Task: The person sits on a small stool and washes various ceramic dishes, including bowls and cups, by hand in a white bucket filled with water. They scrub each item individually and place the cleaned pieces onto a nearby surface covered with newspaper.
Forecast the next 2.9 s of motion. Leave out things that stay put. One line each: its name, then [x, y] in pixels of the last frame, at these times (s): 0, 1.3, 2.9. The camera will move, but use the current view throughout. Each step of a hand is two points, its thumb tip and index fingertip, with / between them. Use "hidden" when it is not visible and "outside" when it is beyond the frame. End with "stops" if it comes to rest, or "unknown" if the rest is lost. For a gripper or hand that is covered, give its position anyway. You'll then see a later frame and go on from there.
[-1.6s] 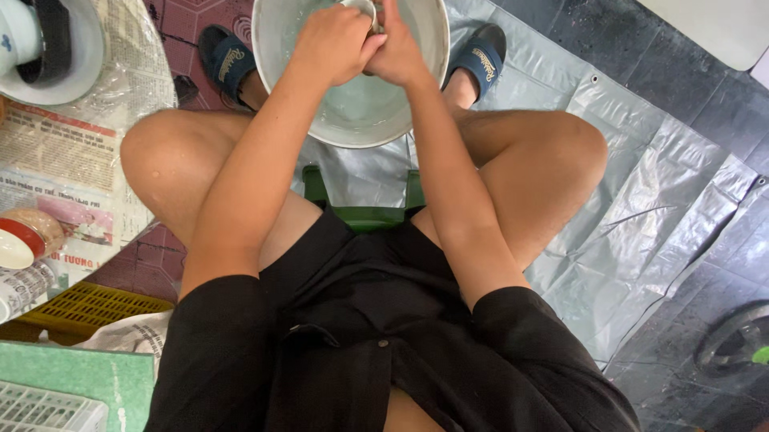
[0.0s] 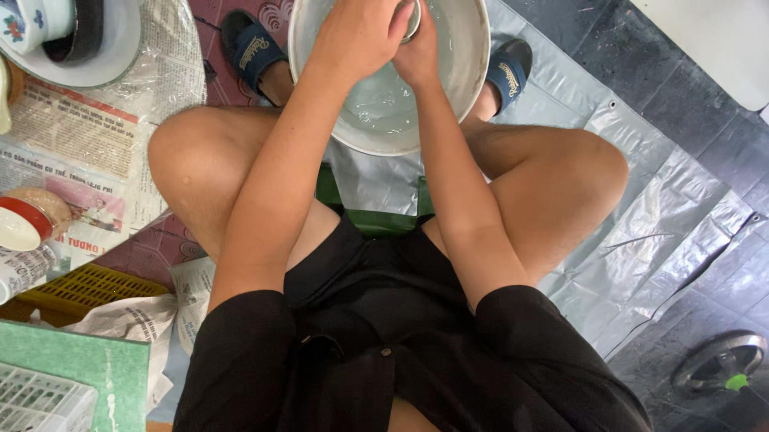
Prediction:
brown ceramic cup with white interior: [408, 20] [407, 42] [381, 78]
left hand: [408, 10]/[400, 3] [364, 13]/[361, 10] [376, 22]/[362, 24]
right hand: [376, 24]/outside [406, 32]/[417, 41] [369, 54]/[386, 54]

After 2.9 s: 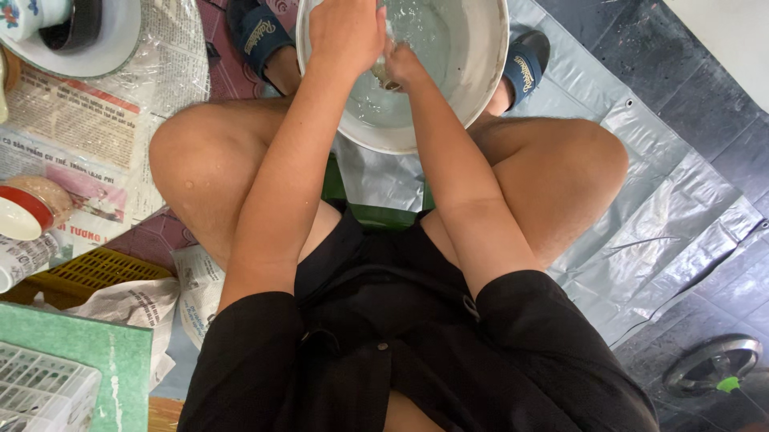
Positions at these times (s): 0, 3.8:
brown ceramic cup with white interior: [387, 68] [392, 7]
left hand: [383, 11]/[369, 12] [398, 27]/[378, 7]
right hand: [374, 43]/[393, 43] outside

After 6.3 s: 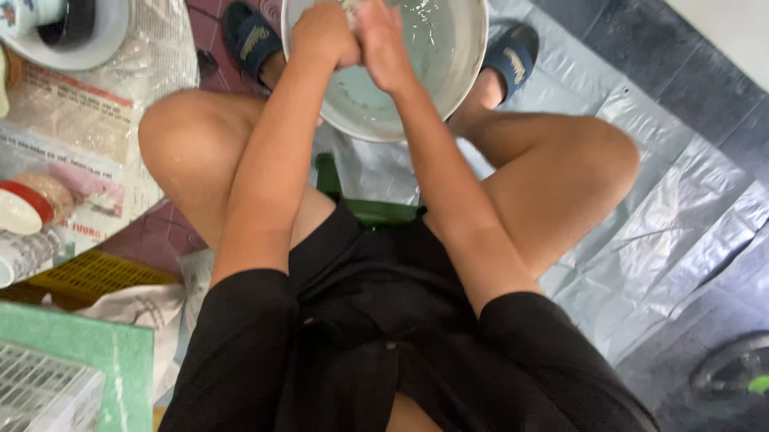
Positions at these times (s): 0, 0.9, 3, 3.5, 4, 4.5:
brown ceramic cup with white interior: [351, 18] [360, 3] hidden hidden hidden hidden
small white bowl: hidden hidden outside outside outside [163, 128]
left hand: [353, 55]/[336, 28] [372, 30]/[353, 3] unknown
right hand: [367, 6]/outside outside [60, 255]/[0, 188] [80, 292]/[18, 253] [68, 247]/[23, 183] outside

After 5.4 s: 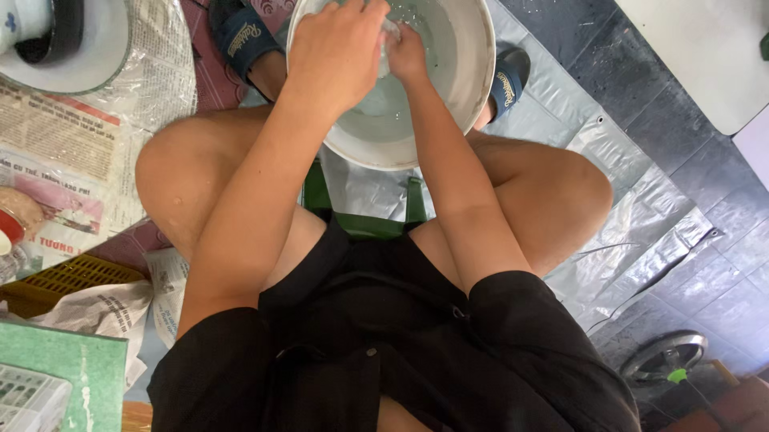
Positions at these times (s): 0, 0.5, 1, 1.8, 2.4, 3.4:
small white bowl: [386, 43] [373, 45] [383, 74] [399, 28] [379, 36] [399, 53]
left hand: [378, 39]/[380, 12] [357, 29]/outside [360, 44]/[357, 32] [348, 30]/outside [357, 45]/[341, 21] [381, 46]/[370, 16]
right hand: [385, 26]/[392, 11] [379, 16]/[377, 15] [381, 53]/[380, 31] [401, 3]/outside [392, 23]/[391, 22] [391, 36]/[394, 19]

